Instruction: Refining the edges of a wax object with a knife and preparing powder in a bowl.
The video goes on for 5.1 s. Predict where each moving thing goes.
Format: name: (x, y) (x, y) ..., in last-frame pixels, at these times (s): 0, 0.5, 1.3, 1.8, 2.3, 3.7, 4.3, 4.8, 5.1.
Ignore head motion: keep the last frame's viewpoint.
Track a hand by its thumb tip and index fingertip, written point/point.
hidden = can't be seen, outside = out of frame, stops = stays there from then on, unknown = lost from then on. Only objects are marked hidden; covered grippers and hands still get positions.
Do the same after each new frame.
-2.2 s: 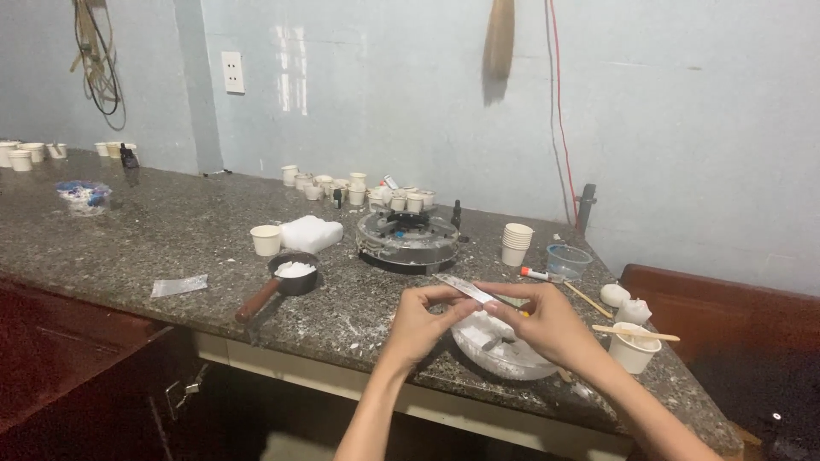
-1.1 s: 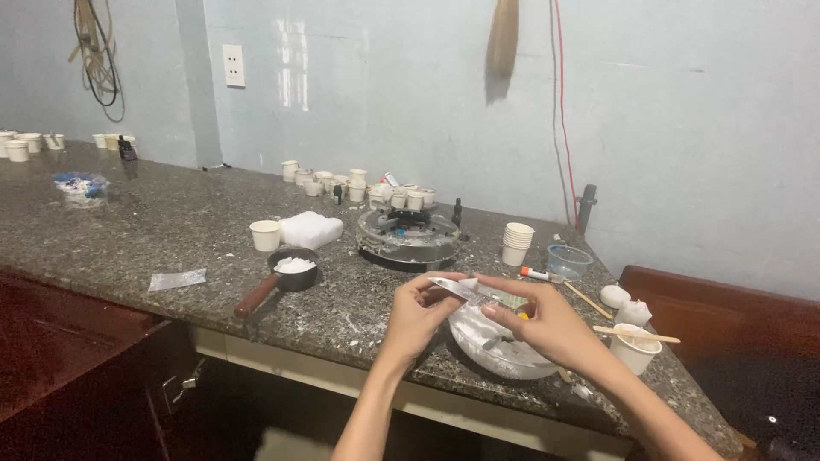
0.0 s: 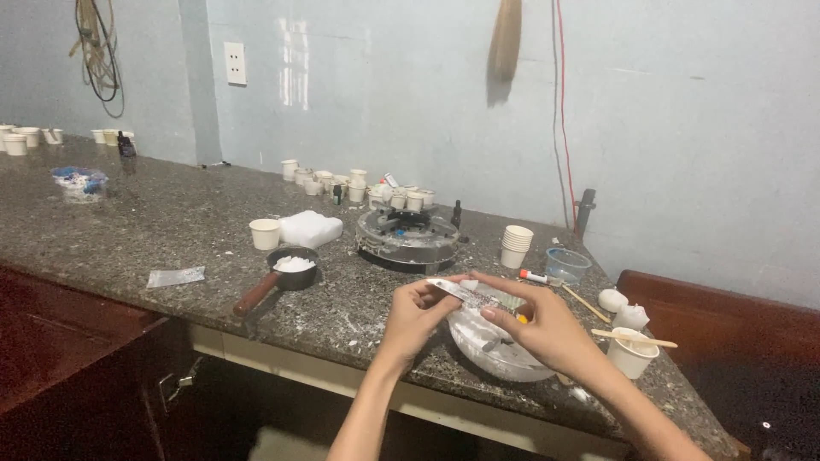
left hand: (469, 302)/(465, 280) (470, 299)/(466, 281) (474, 304)/(470, 286) (473, 307)/(469, 287) (474, 308)/(471, 294) (481, 312)/(472, 298) (473, 306)/(469, 290) (470, 306)/(470, 277) (464, 307)/(469, 282)

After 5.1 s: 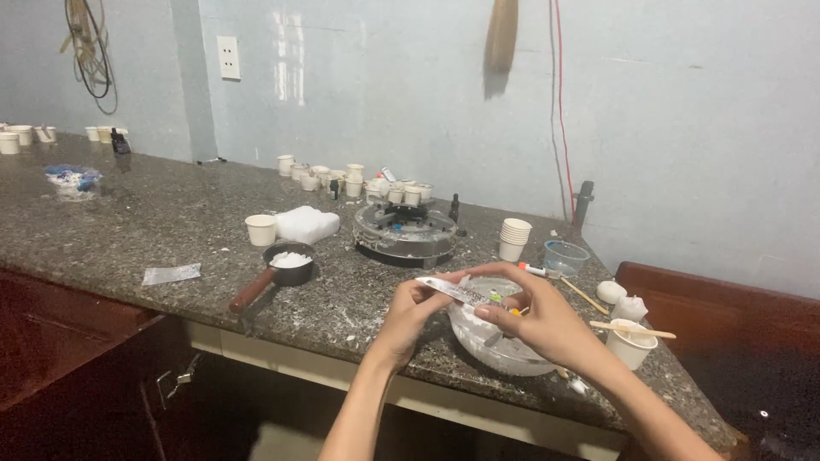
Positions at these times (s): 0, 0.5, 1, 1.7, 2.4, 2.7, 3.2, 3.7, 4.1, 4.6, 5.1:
yellow-handled knife: (471, 298) (469, 301) (470, 297) (473, 295) (469, 301) (468, 301) (469, 299) (471, 297) (470, 295) (491, 284) (505, 274)
left hand: (461, 300)/(466, 275) (458, 303)/(461, 278) (461, 304)/(466, 281) (466, 297)/(471, 281) (462, 300)/(466, 276) (464, 302)/(469, 279) (463, 303)/(468, 280) (466, 298)/(470, 285) (467, 304)/(469, 297) (495, 294)/(491, 285) (501, 283)/(498, 275)
right hand: (474, 311)/(468, 271) (466, 308)/(458, 266) (472, 307)/(462, 277) (479, 311)/(473, 273) (476, 315)/(470, 277) (474, 315)/(467, 278) (473, 312)/(466, 280) (473, 308)/(466, 281) (477, 308)/(469, 283) (494, 295)/(487, 274) (514, 288)/(506, 265)

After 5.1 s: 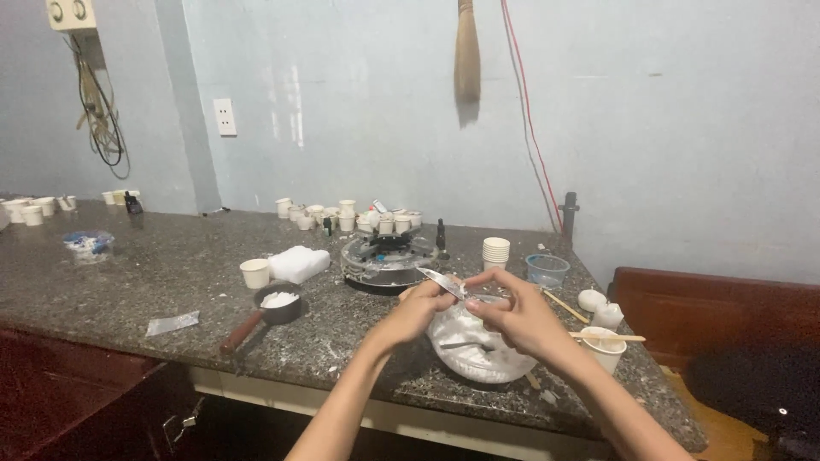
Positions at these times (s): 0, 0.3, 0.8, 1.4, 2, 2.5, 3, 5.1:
yellow-handled knife: (463, 295) (467, 293) (481, 306) (482, 308) (490, 316) (484, 286) (478, 272) (478, 314)
small white wax piece: hidden hidden hidden (456, 312) (467, 308) (466, 298) (459, 244) (471, 303)
left hand: (466, 303)/(466, 296) (467, 305)/(464, 305) (457, 308)/(452, 309) (461, 317)/(458, 309) (472, 316)/(469, 301) (470, 305)/(463, 295) (458, 245)/(457, 245) (459, 321)/(458, 306)
right hand: (470, 307)/(465, 286) (473, 304)/(468, 288) (481, 313)/(477, 287) (495, 316)/(483, 300) (499, 323)/(493, 307) (488, 296)/(484, 295) (466, 246)/(451, 243) (478, 314)/(467, 300)

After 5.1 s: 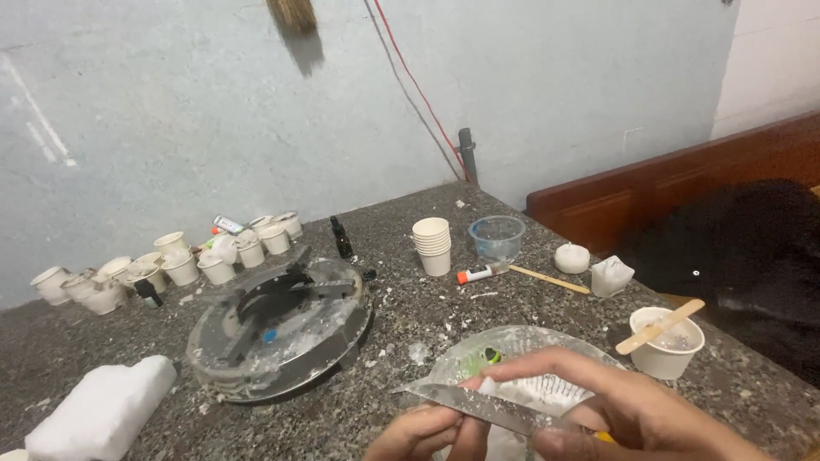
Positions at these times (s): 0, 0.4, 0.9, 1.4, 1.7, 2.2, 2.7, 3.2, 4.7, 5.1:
left hand: (481, 432)/(471, 410) (451, 431)/(461, 422) (480, 407)/(468, 419) (470, 415)/(469, 396) (463, 417)/(466, 381) (475, 406)/(475, 379) (472, 417)/(476, 383) (466, 436)/(480, 382) (468, 451)/(487, 388) (477, 440)/(489, 391)
right hand: (532, 427)/(480, 388) (534, 432)/(487, 395) (538, 423)/(480, 381) (543, 435)/(493, 391) (553, 434)/(502, 391) (545, 431)/(487, 371) (545, 436)/(490, 378) (550, 445)/(495, 384) (551, 448)/(494, 382) (552, 449)/(497, 391)

